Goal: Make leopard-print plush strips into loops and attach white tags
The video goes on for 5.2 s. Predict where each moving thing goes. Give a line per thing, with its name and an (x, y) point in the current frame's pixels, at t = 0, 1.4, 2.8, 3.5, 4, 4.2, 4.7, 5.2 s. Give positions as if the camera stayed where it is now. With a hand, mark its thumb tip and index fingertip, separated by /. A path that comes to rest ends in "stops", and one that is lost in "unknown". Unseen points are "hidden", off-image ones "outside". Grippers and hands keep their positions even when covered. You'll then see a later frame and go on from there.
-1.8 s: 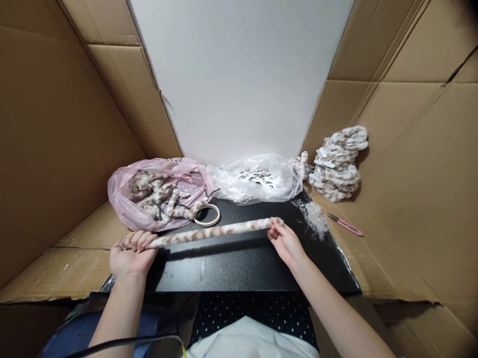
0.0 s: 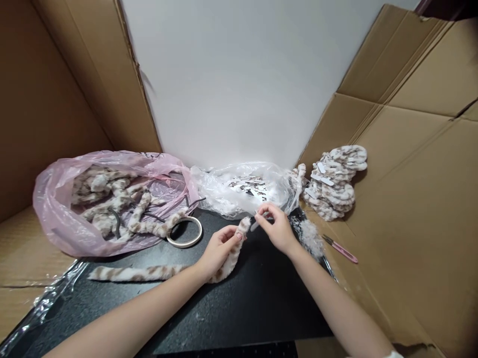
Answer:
leopard-print plush strip: (176, 271) (192, 270) (208, 286) (217, 304) stops
white clip tag: (258, 221) hidden (262, 243) (246, 234) (242, 243) stops
left hand: (245, 233)/(245, 233) (248, 266)/(249, 264) (238, 239)/(236, 242) (243, 242)/(238, 246) (241, 240)/(234, 243) (244, 244)/(236, 248) (244, 245)/(241, 250) (245, 245)/(238, 255)
right hand: (258, 212)/(259, 216) (260, 232)/(258, 236) (261, 239)/(264, 240) (244, 239)/(241, 235) (243, 243)/(245, 237) (244, 242)/(242, 240) (241, 251)/(243, 249) (248, 245)/(251, 243)

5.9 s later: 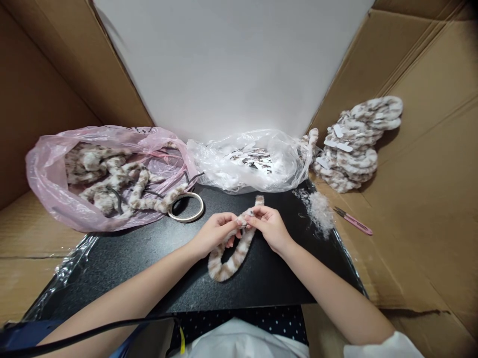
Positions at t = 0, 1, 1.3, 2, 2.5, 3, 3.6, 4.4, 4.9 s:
leopard-print plush strip: (220, 274) (220, 269) (220, 271) (218, 268) (219, 268) (217, 269) (224, 285) (221, 286) (226, 285)
white clip tag: (249, 216) hidden hidden hidden (245, 222) (242, 227) (240, 235) hidden hidden
left hand: (246, 221)/(239, 231) (240, 220)/(240, 234) (240, 222)/(233, 240) (242, 225)/(241, 231) (241, 222)/(232, 224) (240, 225)/(236, 226) (240, 228)/(238, 228) (228, 244)/(232, 255) (231, 242)/(232, 247)
right hand: (242, 218)/(246, 217) (239, 230)/(232, 230) (241, 234)/(234, 231) (238, 226)/(240, 226) (240, 231)/(236, 220) (241, 230)/(239, 229) (241, 234)/(239, 234) (239, 215)/(232, 209) (168, 192)/(166, 195)

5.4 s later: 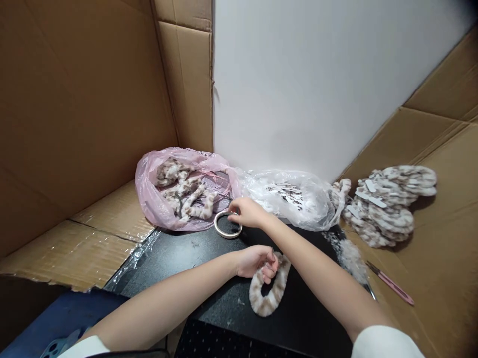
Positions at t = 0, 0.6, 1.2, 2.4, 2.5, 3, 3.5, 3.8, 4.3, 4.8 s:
leopard-print plush strip: (264, 308) (267, 287) (271, 278) (268, 274) (268, 275) (266, 271) stops
roll of white tape: (228, 224) (281, 233) (279, 244) (275, 243) (274, 244) (274, 242) (269, 237) (265, 234) (258, 230) (261, 230)
white clip tag: hidden (255, 225) (258, 230) (262, 232) (262, 233) (261, 230) (259, 225) (258, 224) hidden hidden
piece of white tape: hidden hidden hidden hidden hidden hidden (285, 250) (288, 246) (276, 252) (273, 253)
left hand: (272, 261)/(271, 268) (262, 229)/(273, 235) (276, 255)/(268, 263) (275, 257)/(265, 266) (275, 258)/(264, 267) (274, 252)/(259, 259) (271, 246)/(262, 251) (267, 244)/(260, 252) (267, 240)/(255, 248) (268, 238)/(262, 249)
right hand: (227, 219)/(228, 215) (298, 236)/(292, 237) (334, 228)/(333, 223) (284, 248)/(290, 245) (285, 247)/(289, 247) (287, 251)/(293, 248) (305, 256)/(302, 249) (313, 251)/(311, 245) (304, 232)/(308, 233) (272, 235)/(270, 239)

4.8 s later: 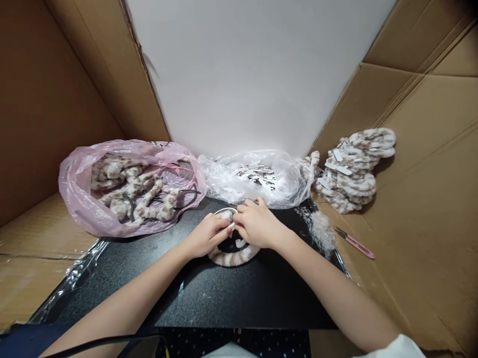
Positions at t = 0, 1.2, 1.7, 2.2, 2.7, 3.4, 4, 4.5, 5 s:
leopard-print plush strip: (231, 260) (225, 225) (221, 269) (220, 266) (219, 265) (234, 258) (237, 251) (258, 242) (254, 232)
roll of white tape: (226, 220) (211, 209) stops
white clip tag: hidden (210, 208) (254, 259) hidden hidden hidden hidden (268, 249) (266, 259)
piece of white tape: (240, 242) (271, 212) (283, 190) (284, 195) (273, 209) (249, 261) (252, 264) (243, 260) (246, 251)
left hand: (233, 227)/(229, 239) (221, 221)/(219, 219) (255, 238)/(228, 252) (252, 223)/(243, 227) (247, 229)/(235, 240) (251, 231)/(249, 244) (248, 235)/(243, 249) (247, 243)/(249, 247) (248, 245)/(258, 242)
right hand: (236, 224)/(236, 227) (284, 222)/(283, 203) (250, 246)/(279, 191) (252, 231)/(280, 194) (255, 231)/(267, 204) (244, 233)/(250, 247) (243, 236)/(251, 250) (252, 219)/(248, 226) (251, 240)/(255, 254)

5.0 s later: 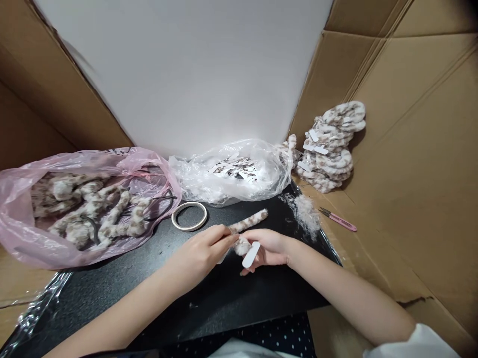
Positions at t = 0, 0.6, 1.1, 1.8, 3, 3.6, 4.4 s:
leopard-print plush strip: (235, 231) (237, 235) (214, 242) (217, 246) (222, 237) (215, 240) (204, 261)
white clip tag: (251, 255) (245, 254) (239, 256) (240, 258) (227, 262) (229, 253) hidden
piece of white tape: (226, 253) (228, 226) (224, 223) (223, 228) (230, 230) (229, 229) (222, 243)
left hand: (227, 247)/(240, 241) (224, 244)/(235, 242) (226, 239)/(223, 241) (226, 249)/(229, 244) (222, 248)/(220, 254) (231, 240)/(223, 248) (221, 238)/(218, 237)
right hand: (234, 239)/(239, 252) (224, 230)/(228, 235) (223, 229)/(223, 234) (223, 230)/(225, 238) (226, 235)/(228, 245) (225, 237)/(224, 245) (219, 255)/(214, 261)

